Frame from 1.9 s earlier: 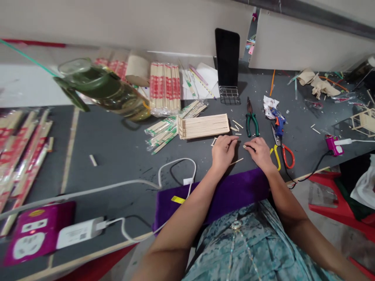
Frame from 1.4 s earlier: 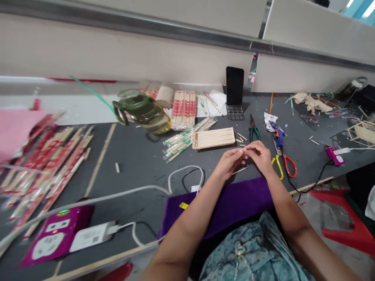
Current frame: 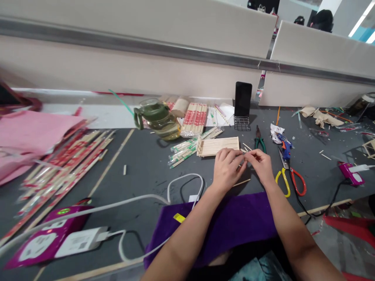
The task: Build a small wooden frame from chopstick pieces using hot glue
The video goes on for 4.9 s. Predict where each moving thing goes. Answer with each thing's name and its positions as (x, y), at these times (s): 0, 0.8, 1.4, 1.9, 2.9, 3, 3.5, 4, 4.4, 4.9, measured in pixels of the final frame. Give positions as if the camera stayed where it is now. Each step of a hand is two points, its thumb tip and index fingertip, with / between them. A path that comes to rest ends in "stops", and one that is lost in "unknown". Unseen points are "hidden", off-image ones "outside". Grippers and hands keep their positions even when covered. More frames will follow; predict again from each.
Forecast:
right hand: (246, 154)/(246, 157) (261, 149)/(259, 159) (250, 157)/(248, 150) (246, 157)/(245, 158) (246, 157)/(245, 159) (248, 156)/(245, 158) (248, 157)/(246, 156) (245, 160)/(243, 155) stops

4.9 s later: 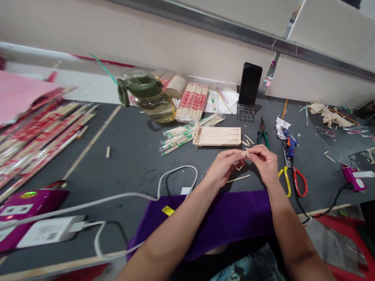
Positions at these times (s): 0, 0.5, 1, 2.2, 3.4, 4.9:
small rectangular wooden frame: (238, 165) (238, 165) (237, 162) (249, 164) (246, 165) (251, 165)
tiny round wooden ornament: (246, 153) (255, 150) (251, 157) (260, 156) hidden hidden
left hand: (247, 154)/(246, 156) (239, 147)/(238, 147) (228, 161)/(233, 152) (244, 168)/(241, 166) (237, 167)/(242, 158) (218, 142)/(215, 131)
right hand: (247, 155)/(246, 153) (257, 151)/(256, 148) (251, 159)/(250, 157) (259, 157)/(260, 157) (248, 166)/(247, 166) (252, 147)/(253, 150)

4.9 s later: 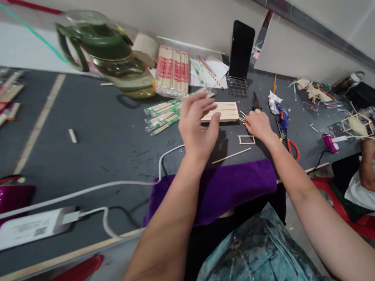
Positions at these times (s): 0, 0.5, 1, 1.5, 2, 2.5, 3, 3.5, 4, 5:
tiny round wooden ornament: hidden hidden hidden hidden (260, 134) (248, 138) (242, 141) stops
left hand: (219, 112)/(215, 100) (240, 142)/(240, 137) stops
right hand: (247, 122)/(248, 125) (249, 138)/(248, 142) (245, 138)/(246, 143) (248, 137)/(250, 142) (265, 136)/(262, 135) (251, 137)/(248, 137) (244, 140)/(242, 140) (244, 141)/(241, 140) (251, 139)/(248, 140) (247, 140)/(245, 142)

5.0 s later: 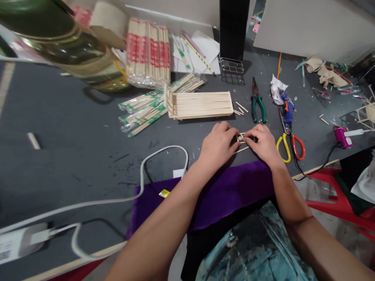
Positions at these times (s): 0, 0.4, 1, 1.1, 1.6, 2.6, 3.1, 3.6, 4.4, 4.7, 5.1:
short chopstick piece: hidden hidden hidden hidden hidden (238, 113) (238, 113) (237, 112) (248, 136) stops
left hand: (237, 142)/(238, 135) (238, 141)/(238, 136) (239, 142)/(239, 136) (238, 142)/(239, 135) (238, 142)/(239, 136) (238, 142)/(239, 136) (217, 118)/(220, 115) (219, 118)/(223, 115) (241, 144)/(241, 134) stops
right hand: (245, 137)/(244, 139) (247, 136)/(242, 135) (247, 135)/(243, 135) (252, 132)/(247, 133) (249, 139)/(243, 140) (250, 138)/(243, 139) (251, 114)/(249, 118) (241, 111)/(241, 114) (250, 133)/(252, 139) stops

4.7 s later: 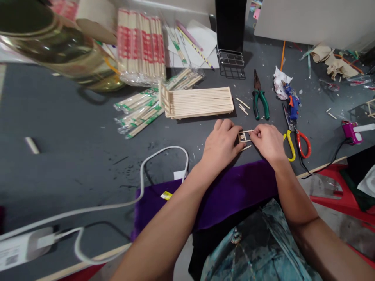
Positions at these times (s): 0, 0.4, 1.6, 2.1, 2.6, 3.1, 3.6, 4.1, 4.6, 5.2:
short chopstick piece: (250, 135) (251, 135) (251, 135) (252, 134) (252, 134) (267, 133) (257, 134) hidden hidden hidden
right hand: (252, 132)/(254, 137) (254, 133)/(254, 139) (254, 133)/(256, 139) (254, 132)/(257, 138) (253, 132)/(257, 138) (268, 131)/(271, 139) (259, 132)/(259, 137) (254, 135)/(254, 138) (252, 136)/(253, 140) (264, 130)/(263, 135)

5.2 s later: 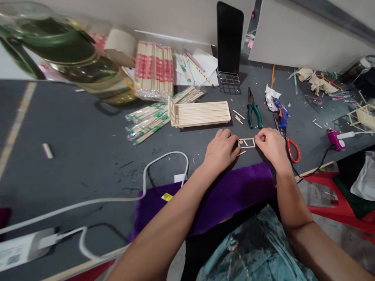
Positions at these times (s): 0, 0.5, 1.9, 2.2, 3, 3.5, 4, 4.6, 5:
short chopstick piece: (246, 143) (251, 136) (255, 130) stops
short chopstick piece: hidden hidden (245, 142) (245, 142) (256, 136) (253, 132) stops
short chopstick piece: hidden hidden (237, 118) (237, 118) (237, 118) (237, 118) (240, 117) (243, 116) (245, 141)
left hand: (238, 147)/(238, 144) (238, 147)/(237, 144) (238, 147)/(238, 142) (238, 146)/(238, 142) (239, 146)/(238, 142) (215, 125)/(222, 124) (217, 127)/(217, 116) (235, 141)/(235, 136) (240, 148)/(238, 141)
right hand: (256, 138)/(256, 143) (254, 136)/(253, 140) (247, 142)/(247, 147) (247, 141)/(248, 147) (257, 136)/(259, 142) (258, 132)/(257, 137) (240, 115)/(240, 118) (245, 119)/(244, 122) (249, 141)/(248, 145)

